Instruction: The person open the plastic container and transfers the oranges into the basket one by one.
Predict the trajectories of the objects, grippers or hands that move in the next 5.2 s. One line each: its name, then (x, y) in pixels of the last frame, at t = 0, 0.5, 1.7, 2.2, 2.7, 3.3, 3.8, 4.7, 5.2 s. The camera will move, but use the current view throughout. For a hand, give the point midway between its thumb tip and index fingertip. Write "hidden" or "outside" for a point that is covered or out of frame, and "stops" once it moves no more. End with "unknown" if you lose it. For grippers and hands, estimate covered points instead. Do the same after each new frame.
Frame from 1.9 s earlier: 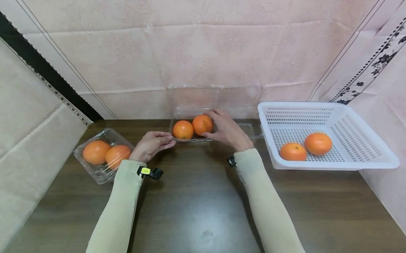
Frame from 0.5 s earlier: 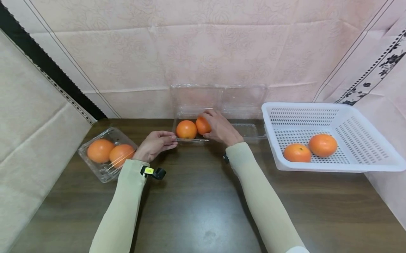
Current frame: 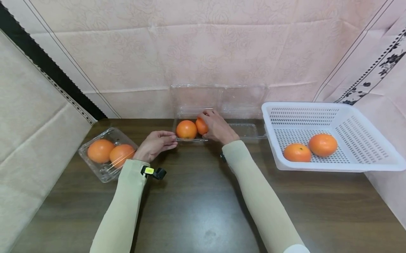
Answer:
orange: (204, 126) (204, 126) (204, 123) (206, 121) (208, 120) (213, 119) (217, 118) (219, 118) (223, 118)
right hand: (199, 127) (199, 126) (199, 124) (201, 121) (204, 120) (208, 120) (212, 119) (214, 118) (217, 118)

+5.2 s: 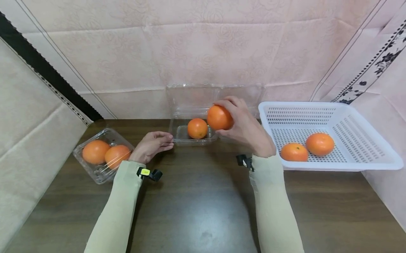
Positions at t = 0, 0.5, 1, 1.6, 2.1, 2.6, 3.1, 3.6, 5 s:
orange: (219, 117) (227, 115) (234, 116) (246, 116) (254, 117) (264, 118) (272, 120) (275, 123) (290, 135)
right hand: (214, 118) (222, 116) (228, 116) (240, 116) (247, 117) (257, 117) (265, 118) (268, 122) (283, 135)

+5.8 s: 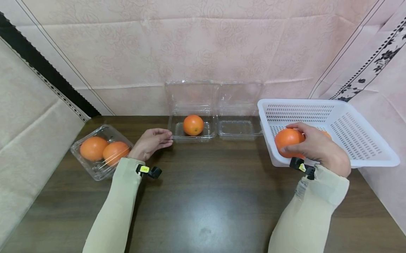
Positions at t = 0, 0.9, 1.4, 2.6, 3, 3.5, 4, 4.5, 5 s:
right hand: (281, 141) (281, 142) (278, 139) (260, 129) (252, 127) (246, 124) (238, 124) (230, 122) (220, 122)

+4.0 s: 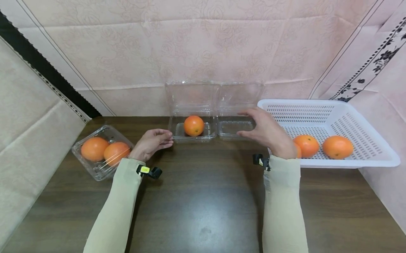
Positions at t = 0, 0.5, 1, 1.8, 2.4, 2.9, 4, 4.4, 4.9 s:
right hand: (238, 124) (230, 122) (220, 122) (213, 122) (207, 122) (202, 124) (197, 124) (194, 124) (190, 125)

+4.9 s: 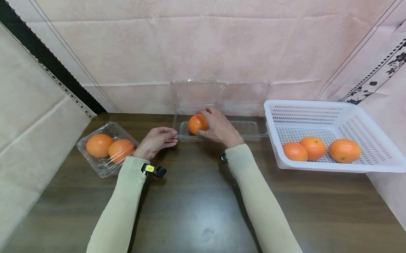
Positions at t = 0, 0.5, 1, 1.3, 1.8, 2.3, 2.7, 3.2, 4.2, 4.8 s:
orange: (198, 124) (198, 124) (197, 124) (197, 124) (197, 124) (199, 123) (200, 123) (202, 122) (204, 123) (210, 122)
right hand: (195, 124) (193, 124) (192, 124) (192, 124) (192, 124) (194, 124) (195, 124) (196, 123) (198, 123) (204, 122)

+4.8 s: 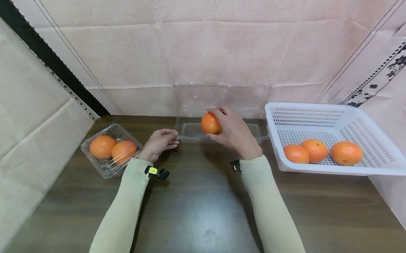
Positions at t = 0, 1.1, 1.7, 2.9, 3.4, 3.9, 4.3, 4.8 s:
orange: (212, 124) (218, 124) (223, 124) (240, 123) (250, 123) (258, 122) (265, 123) (271, 124)
right hand: (206, 123) (213, 125) (217, 125) (234, 123) (244, 123) (252, 121) (259, 121) (264, 122)

